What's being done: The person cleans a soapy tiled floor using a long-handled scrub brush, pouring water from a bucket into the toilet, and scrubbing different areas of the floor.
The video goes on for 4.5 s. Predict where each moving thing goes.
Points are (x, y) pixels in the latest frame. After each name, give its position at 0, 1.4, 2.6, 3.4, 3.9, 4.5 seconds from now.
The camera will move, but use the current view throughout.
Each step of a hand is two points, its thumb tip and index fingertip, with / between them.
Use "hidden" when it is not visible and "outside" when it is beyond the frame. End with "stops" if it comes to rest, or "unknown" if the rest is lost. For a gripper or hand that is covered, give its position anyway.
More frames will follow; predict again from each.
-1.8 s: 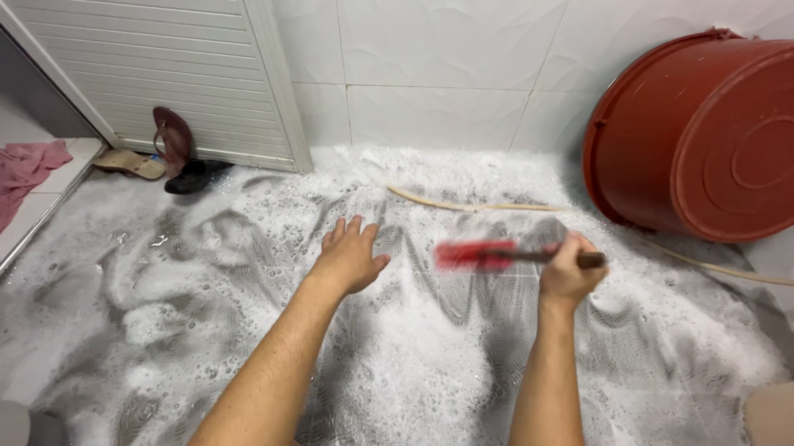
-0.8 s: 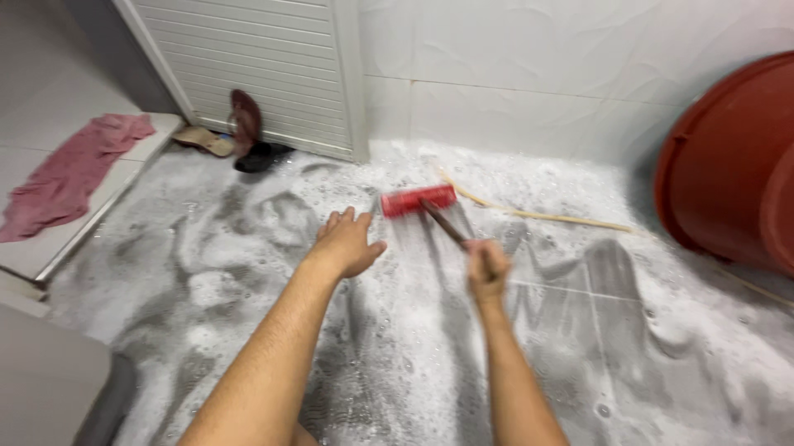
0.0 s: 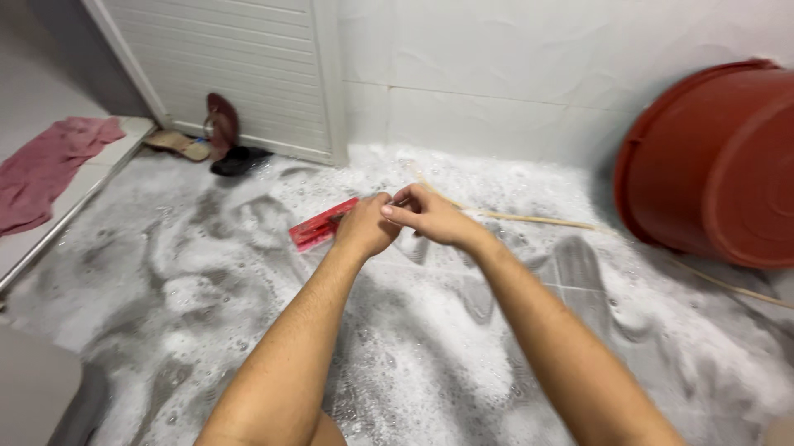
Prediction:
red scrub brush with wooden handle: (330, 223) (366, 208) (349, 209) (311, 244) (315, 227) (270, 243)
left hand: (402, 216)/(389, 206) (351, 187)/(349, 189) (335, 174)/(339, 176) (304, 156)/(309, 161) (309, 163)/(313, 178) (309, 165)/(310, 158)
right hand: (390, 209)/(397, 203) (511, 199)/(528, 188) (497, 204)/(512, 202) (503, 205)/(524, 189) (501, 200)/(519, 189) (507, 195)/(522, 188)

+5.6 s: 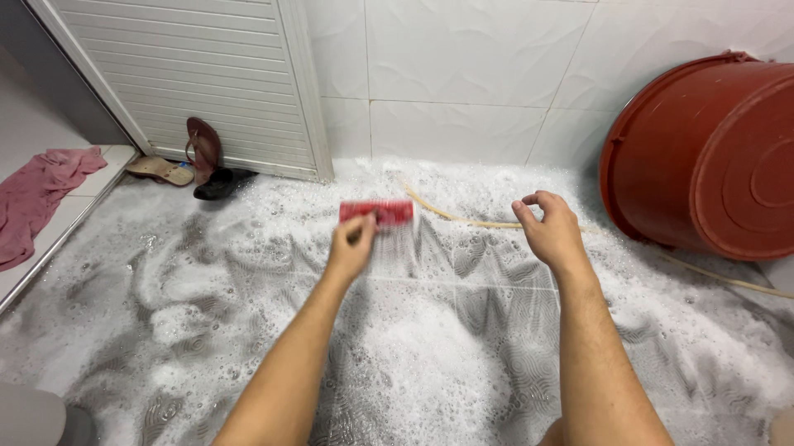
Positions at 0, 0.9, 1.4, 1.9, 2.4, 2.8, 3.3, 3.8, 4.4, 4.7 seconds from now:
red scrub brush with wooden handle: (373, 217) (437, 265) (452, 251) (431, 246) (420, 257) (377, 273) (406, 245) (389, 240) (388, 253) (408, 212)
left hand: (370, 212)/(375, 236) (429, 197)/(421, 234) (444, 197)/(439, 227) (416, 195)/(408, 228) (406, 195)/(399, 228) (439, 212)/(426, 239) (406, 199)/(397, 227) (370, 193)/(365, 228) (345, 197)/(357, 215) (380, 224)/(389, 231)
right hand: (517, 205)/(525, 206) (559, 199)/(564, 201) (576, 196)/(580, 198) (569, 198)/(573, 201) (561, 191)/(565, 192) (550, 183)/(590, 147) (555, 182)/(599, 153) (563, 171)/(598, 149) (552, 173)/(576, 155) (541, 180)/(561, 166)

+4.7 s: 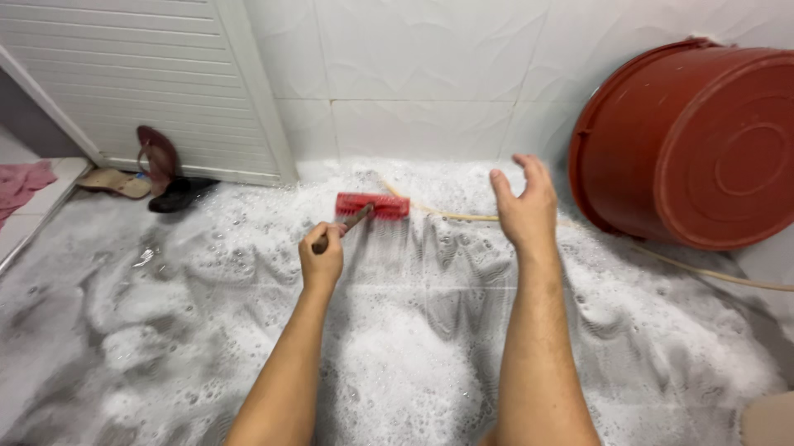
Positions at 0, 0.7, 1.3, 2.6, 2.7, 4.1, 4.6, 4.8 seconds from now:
red scrub brush with wooden handle: (365, 212) (364, 257) (377, 260) (380, 257) (377, 227) (474, 257) (489, 237) (495, 250)
left hand: (335, 225)/(345, 232) (336, 200)/(340, 223) (347, 202)/(350, 223) (394, 219)/(362, 184) (382, 230)/(346, 197) (339, 252)/(323, 220) (337, 247)/(312, 202) (336, 248)/(310, 203)
right hand: (494, 173)/(515, 157) (485, 180)/(498, 173) (481, 181)/(491, 176) (376, 218)/(379, 218) (392, 227)/(393, 224) (553, 211)/(542, 231) (548, 223)/(542, 239) (548, 214)/(540, 230)

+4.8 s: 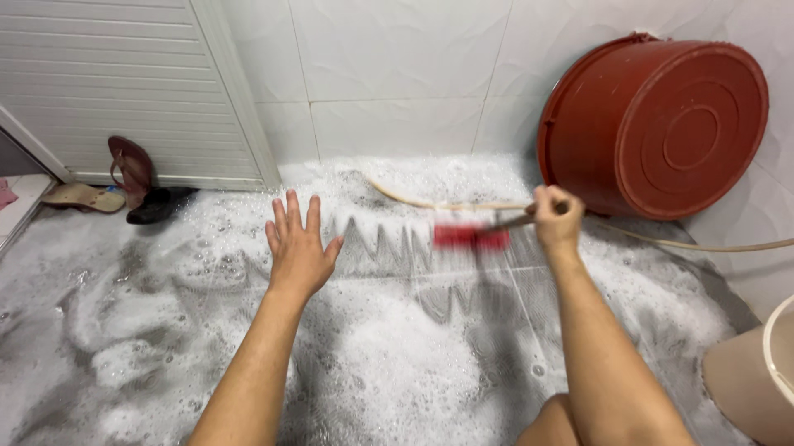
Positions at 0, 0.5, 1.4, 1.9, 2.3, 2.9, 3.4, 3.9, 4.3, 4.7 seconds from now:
red scrub brush with wooden handle: (489, 230) (515, 245) (540, 217) (511, 227) (469, 270) (397, 274) (381, 287) (247, 246) (248, 315) (297, 346)
left hand: (341, 238)/(313, 197) (336, 243)/(311, 201) (332, 242)/(313, 207) (334, 242)/(314, 208) (326, 242)/(302, 208) (308, 244)/(282, 213) (272, 247)/(244, 219) (227, 252)/(192, 227) (202, 264)/(172, 247) (192, 265)/(161, 249)
right hand: (535, 193)/(529, 209) (587, 192)/(578, 207) (590, 210)/(589, 226) (566, 199)/(564, 217) (543, 181)/(549, 206) (460, 206)/(461, 225) (409, 182)/(424, 208) (281, 254)/(282, 266) (291, 254)/(295, 276) (300, 254)/(308, 279)

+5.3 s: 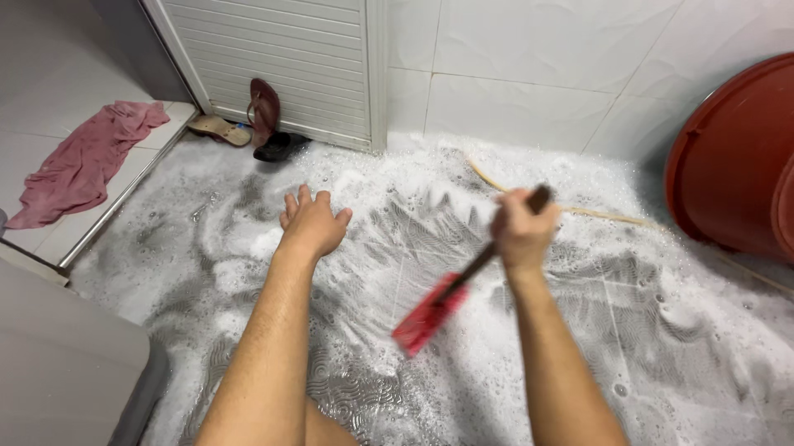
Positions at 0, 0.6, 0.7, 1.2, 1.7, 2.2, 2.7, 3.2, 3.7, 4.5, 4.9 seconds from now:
red scrub brush with wooden handle: (450, 291) (503, 293) (484, 260) (525, 246) (575, 260) (562, 296) (664, 298) (541, 327) outside outside (760, 336)
left hand: (348, 211)/(325, 194) (365, 211)/(343, 194) (373, 208)/(351, 190) (389, 214)/(368, 193) (399, 217)/(377, 193) (409, 215)/(383, 193) (402, 213)/(379, 193) (434, 208)/(411, 193) (416, 220)/(393, 202) (457, 250)/(437, 229) (488, 250)/(468, 230)
right hand: (509, 198)/(502, 218) (580, 218)/(580, 239) (572, 223)/(572, 246) (617, 234)/(613, 251) (677, 255)/(665, 274) (465, 230)/(461, 238) (578, 248)/(579, 248) (443, 250)/(444, 260) (685, 314)/(711, 326) outside (664, 274)/(680, 292)

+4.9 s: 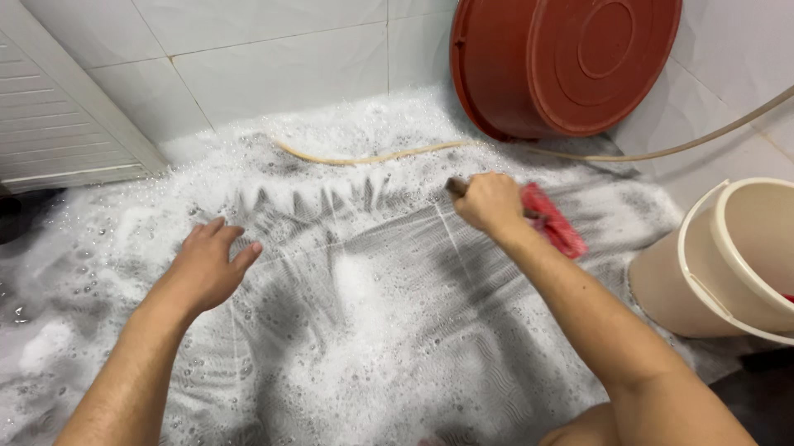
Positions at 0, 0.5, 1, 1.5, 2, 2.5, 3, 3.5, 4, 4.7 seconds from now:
red scrub brush with wooden handle: (543, 218) (553, 193) (395, 163) (303, 195) (264, 221) (230, 256) (176, 189) (112, 238) (144, 299) (72, 300)
left hand: (258, 244)/(238, 227) (253, 243)/(232, 227) (231, 245)/(211, 229) (188, 241)/(169, 229) (141, 248)/(121, 237) (89, 270)/(69, 259) (79, 271)/(58, 264) (61, 279)/(42, 279) (28, 285)/(7, 288) (191, 251)/(165, 237)
right hand: (460, 192)/(479, 203) (488, 206)/(492, 209) (421, 179)/(416, 179) (328, 174)/(331, 181) (261, 162)/(284, 178) (213, 137)/(231, 161) (206, 201)/(206, 204) (125, 233)/(152, 237) (127, 193)/(142, 209) (144, 193)/(154, 215)

